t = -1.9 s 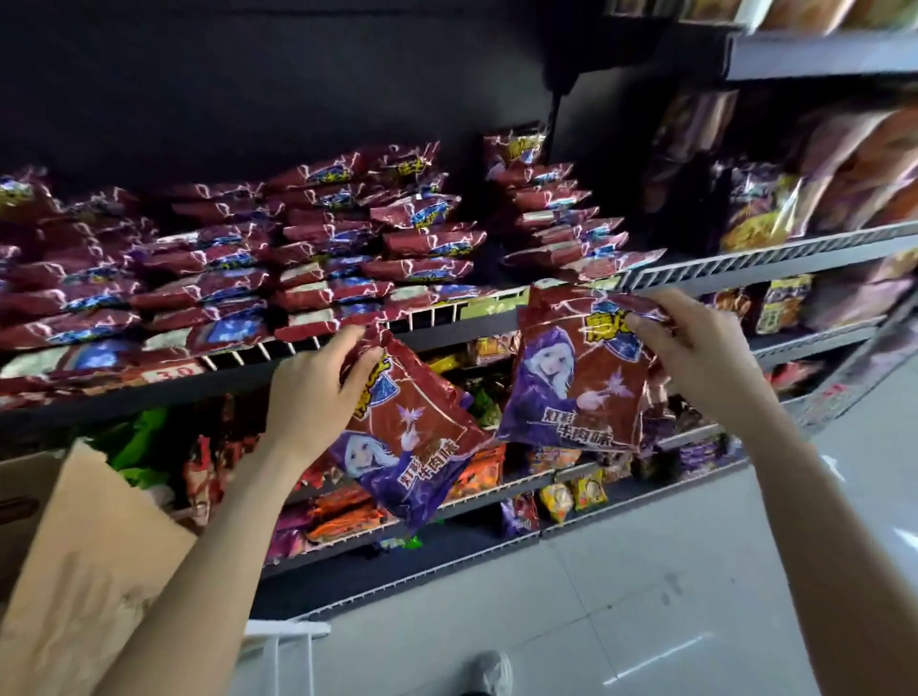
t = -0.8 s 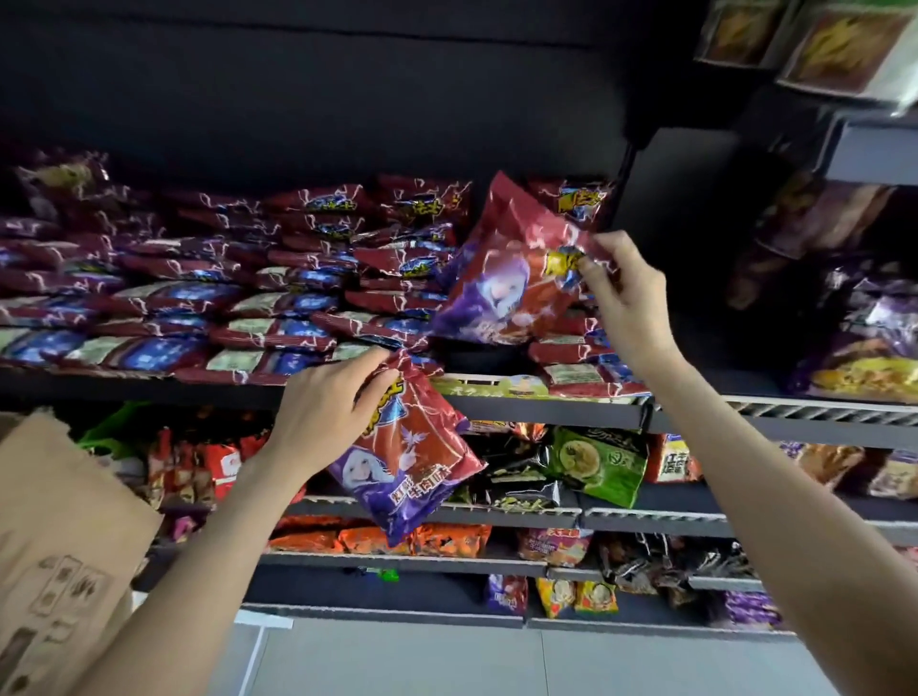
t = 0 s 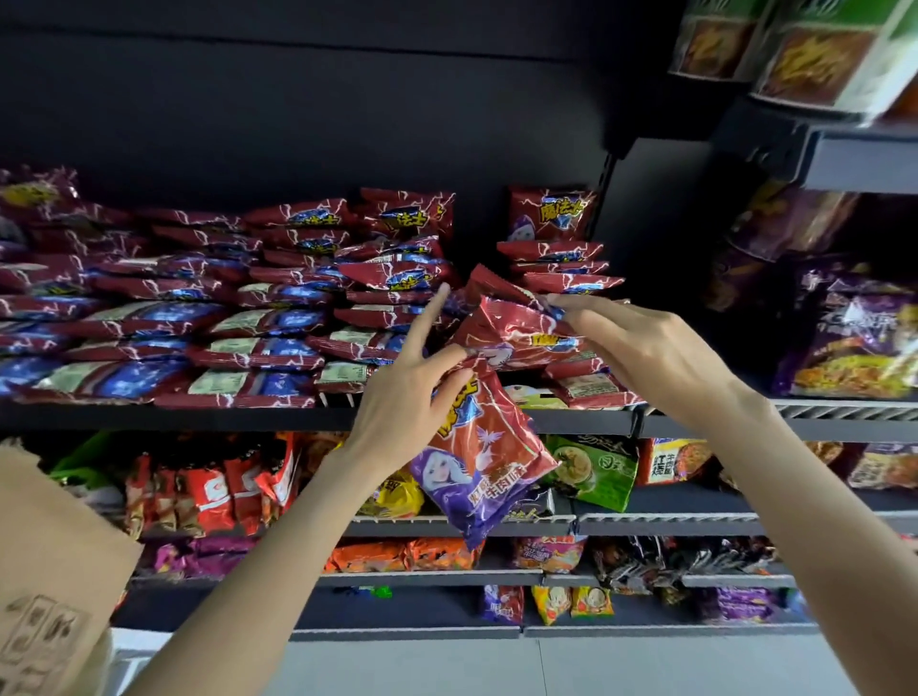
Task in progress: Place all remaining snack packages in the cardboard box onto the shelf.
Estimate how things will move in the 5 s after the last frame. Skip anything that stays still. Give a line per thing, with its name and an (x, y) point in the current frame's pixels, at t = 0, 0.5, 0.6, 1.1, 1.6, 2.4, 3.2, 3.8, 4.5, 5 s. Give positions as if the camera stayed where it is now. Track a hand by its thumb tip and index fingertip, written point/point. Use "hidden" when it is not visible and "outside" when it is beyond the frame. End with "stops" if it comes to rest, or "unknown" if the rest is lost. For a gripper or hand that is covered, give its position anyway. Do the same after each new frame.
red and purple snack package: (516, 327) (513, 330) (511, 331) (486, 346) (479, 358) (507, 371) stops
red and purple snack package: (478, 452) (480, 447) (488, 442) (478, 458) (366, 418) (495, 248) (491, 297) (474, 300) (487, 308) (476, 314)
left hand: (471, 367)/(469, 358) (480, 367)/(473, 364) (486, 368)/(481, 360) (461, 396)/(457, 389) (321, 307)/(310, 304) (512, 165)/(525, 153) (483, 335)/(476, 253) (458, 304)/(447, 273) (464, 284)/(464, 280) (369, 330)/(374, 330)
right hand: (600, 342)/(564, 323) (562, 340)/(550, 326) (530, 360)/(528, 309) (547, 363)/(489, 306) (503, 391)/(475, 319) (533, 279)/(574, 236) (537, 333)/(510, 271) (515, 318)/(508, 279) (521, 287)/(508, 288) (496, 331)/(477, 316)

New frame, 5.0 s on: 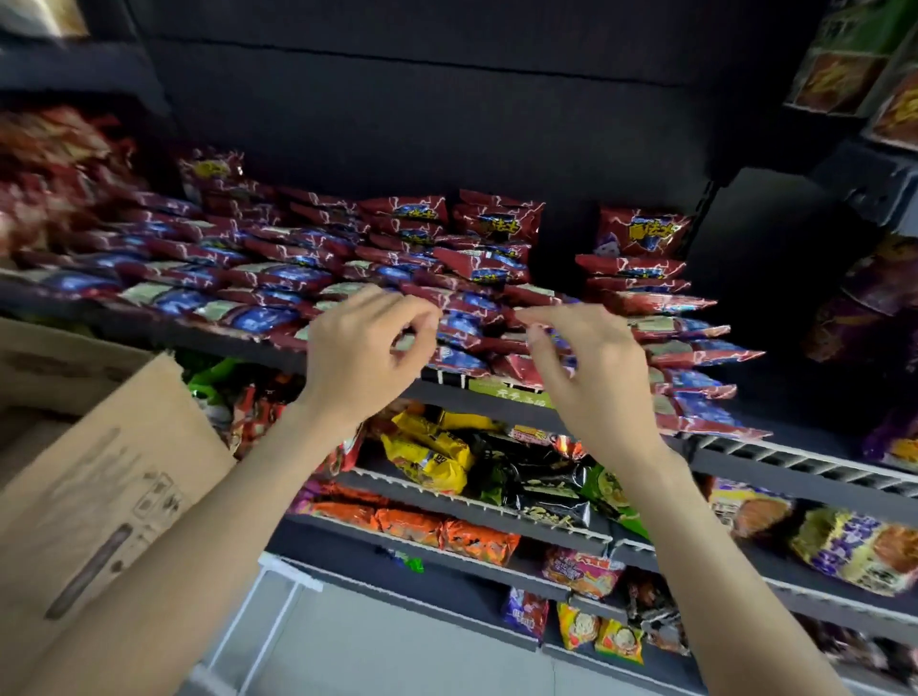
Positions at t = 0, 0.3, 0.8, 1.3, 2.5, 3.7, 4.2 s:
left hand: (430, 309)/(435, 311) (184, 492)/(204, 477) outside outside (3, 534)/(54, 491) outside/(21, 448) outside/(6, 464)
right hand: (538, 327)/(524, 312) (281, 456)/(285, 446) outside outside outside/(32, 572) (40, 522)/(88, 481) (21, 556)/(89, 505)

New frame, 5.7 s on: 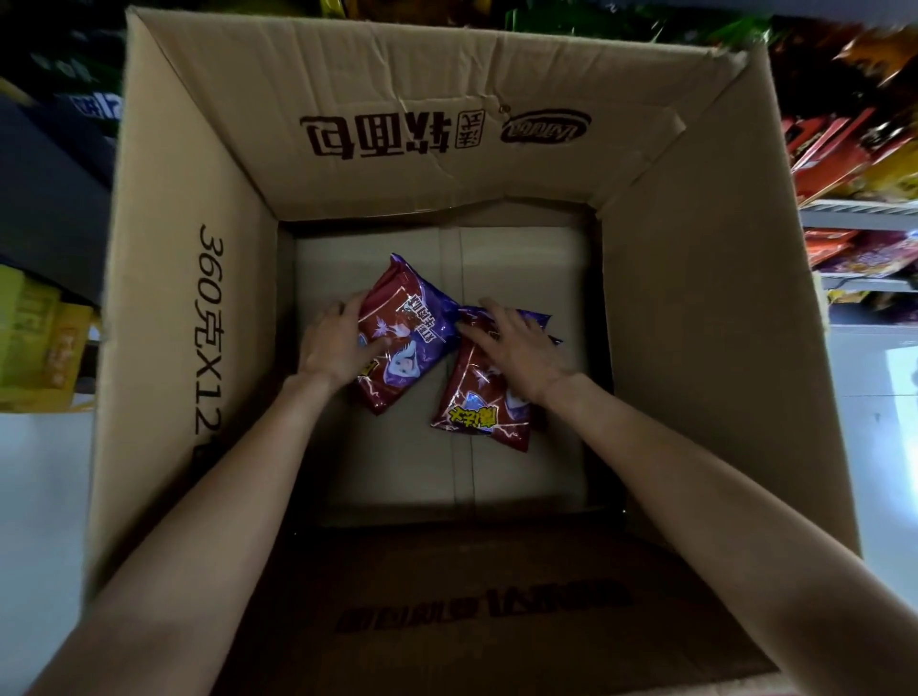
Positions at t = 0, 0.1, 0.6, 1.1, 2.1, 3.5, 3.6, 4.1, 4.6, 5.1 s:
bunch of red and purple snack packages: (402, 333) (402, 333) (408, 336) (407, 332) hidden outside outside outside outside outside
bunch of red and purple snack packages: (491, 385) (494, 385) (505, 377) (518, 365) outside hidden hidden outside outside outside
left hand: (394, 340)/(364, 289) (394, 341)/(363, 290) (394, 352)/(372, 289) (394, 336)/(384, 278) unknown
right hand: (491, 384)/(460, 318) (498, 383)/(446, 342) (502, 379)/(455, 358) (515, 383)/(481, 319) unknown

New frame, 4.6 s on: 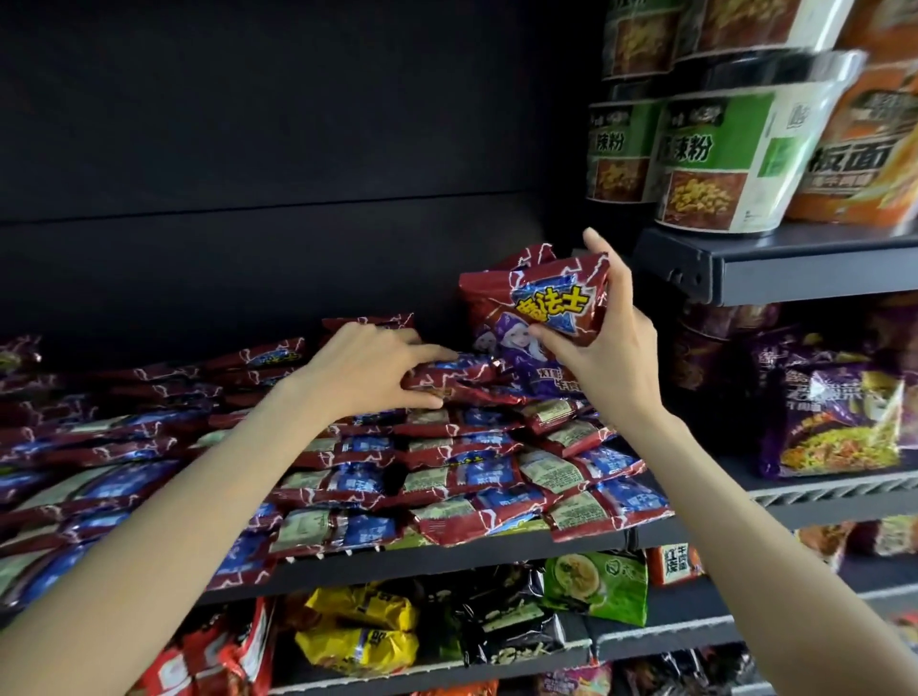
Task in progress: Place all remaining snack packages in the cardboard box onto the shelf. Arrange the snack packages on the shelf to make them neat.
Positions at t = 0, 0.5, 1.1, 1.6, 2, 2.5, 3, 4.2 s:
bunch of red and purple snack packages: (459, 379) (468, 376) (449, 359) (468, 375) (475, 384) (441, 378) stops
bunch of red and purple snack packages: (539, 319) (548, 322) (557, 323) (549, 320) (531, 306) (454, 286) (441, 316) (459, 339)
left hand: (452, 396)/(471, 334) (453, 415)/(460, 361) (434, 365)/(465, 319) (449, 378)/(479, 339) (468, 399)/(477, 345) (416, 372)/(419, 356) (423, 334)/(397, 317) (452, 344)/(453, 314)
right hand: (529, 325)/(594, 229) (538, 329)/(588, 264) (546, 329)/(598, 264) (539, 328)/(589, 253) (523, 313)/(575, 233) (455, 282)/(486, 240) (448, 320)/(459, 285) (487, 337)/(460, 313)

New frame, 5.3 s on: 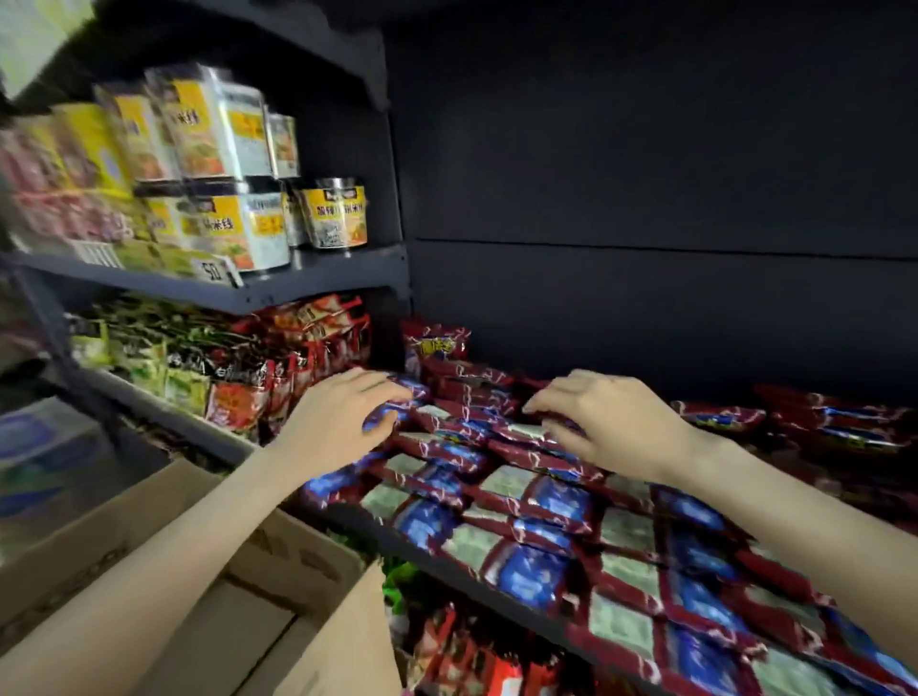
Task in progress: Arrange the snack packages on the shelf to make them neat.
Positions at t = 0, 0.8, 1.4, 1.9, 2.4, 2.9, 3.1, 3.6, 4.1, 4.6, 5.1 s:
red and purple snack package: (470, 375) (451, 359) (469, 348) (452, 358) (482, 343) (476, 345) (466, 343) (474, 343) (468, 348) (443, 328) (476, 342)
left hand: (395, 411)/(408, 400) (428, 351)/(434, 325) (458, 409)/(497, 368) (454, 414)/(494, 381) (426, 336)/(438, 322) (444, 345)/(441, 355) (436, 358)/(431, 370) (450, 350)/(459, 318) (443, 344)/(445, 316) (466, 345)/(477, 326) (468, 339)/(471, 332)
right hand: (539, 419)/(521, 404) (463, 381)/(459, 345) (481, 353)/(486, 341) (466, 365)/(467, 361) (504, 330)/(499, 310) (499, 346)/(478, 318) (483, 374)/(481, 342) (503, 343)/(503, 317) (496, 344)/(499, 336) (468, 349)/(476, 341) (462, 373)/(459, 354)

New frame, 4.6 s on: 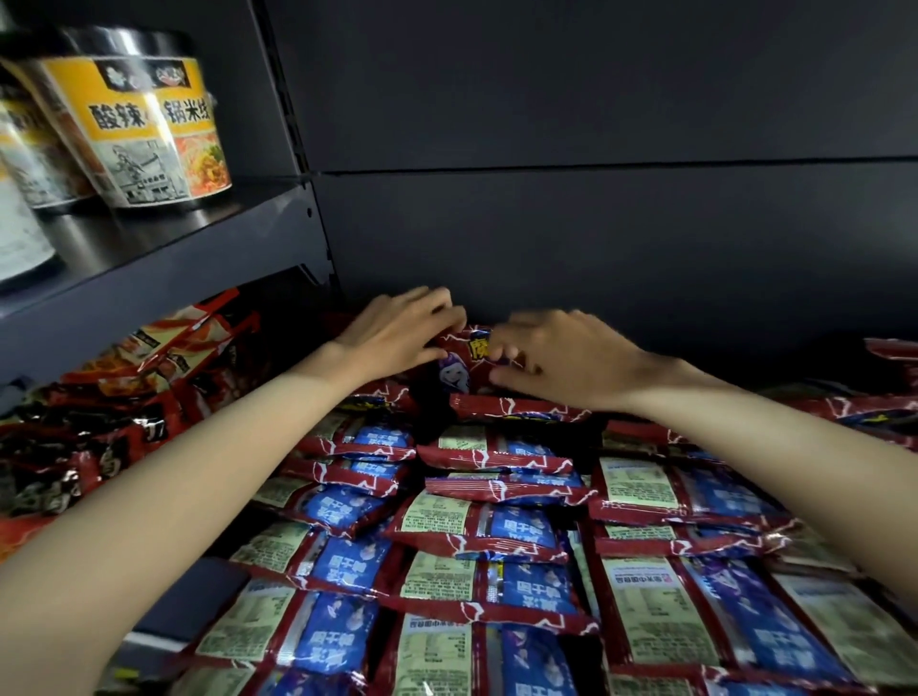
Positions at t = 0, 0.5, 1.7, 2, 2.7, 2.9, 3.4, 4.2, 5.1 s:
red and purple snack package: (473, 359) (490, 352) (498, 354) stops
red and purple snack package: hidden (679, 395) (640, 339) (645, 347) (589, 356) (595, 372) (606, 392) (592, 361) (593, 339)
left hand: (448, 346)/(457, 314) (449, 337)/(449, 325) (643, 466)/(676, 402) (622, 433)/(694, 393) (609, 429)/(626, 394) (527, 345)/(540, 328) (534, 333)/(541, 324) (537, 380)/(581, 335) (759, 427)/(769, 362)
right hand: (488, 369)/(487, 349) (484, 410)/(460, 374) (647, 348)/(629, 296) (652, 352)/(633, 303) (580, 353)/(577, 331) (597, 324)/(583, 321) (589, 379)/(593, 376) (668, 335)/(630, 327) (854, 414)/(843, 384)

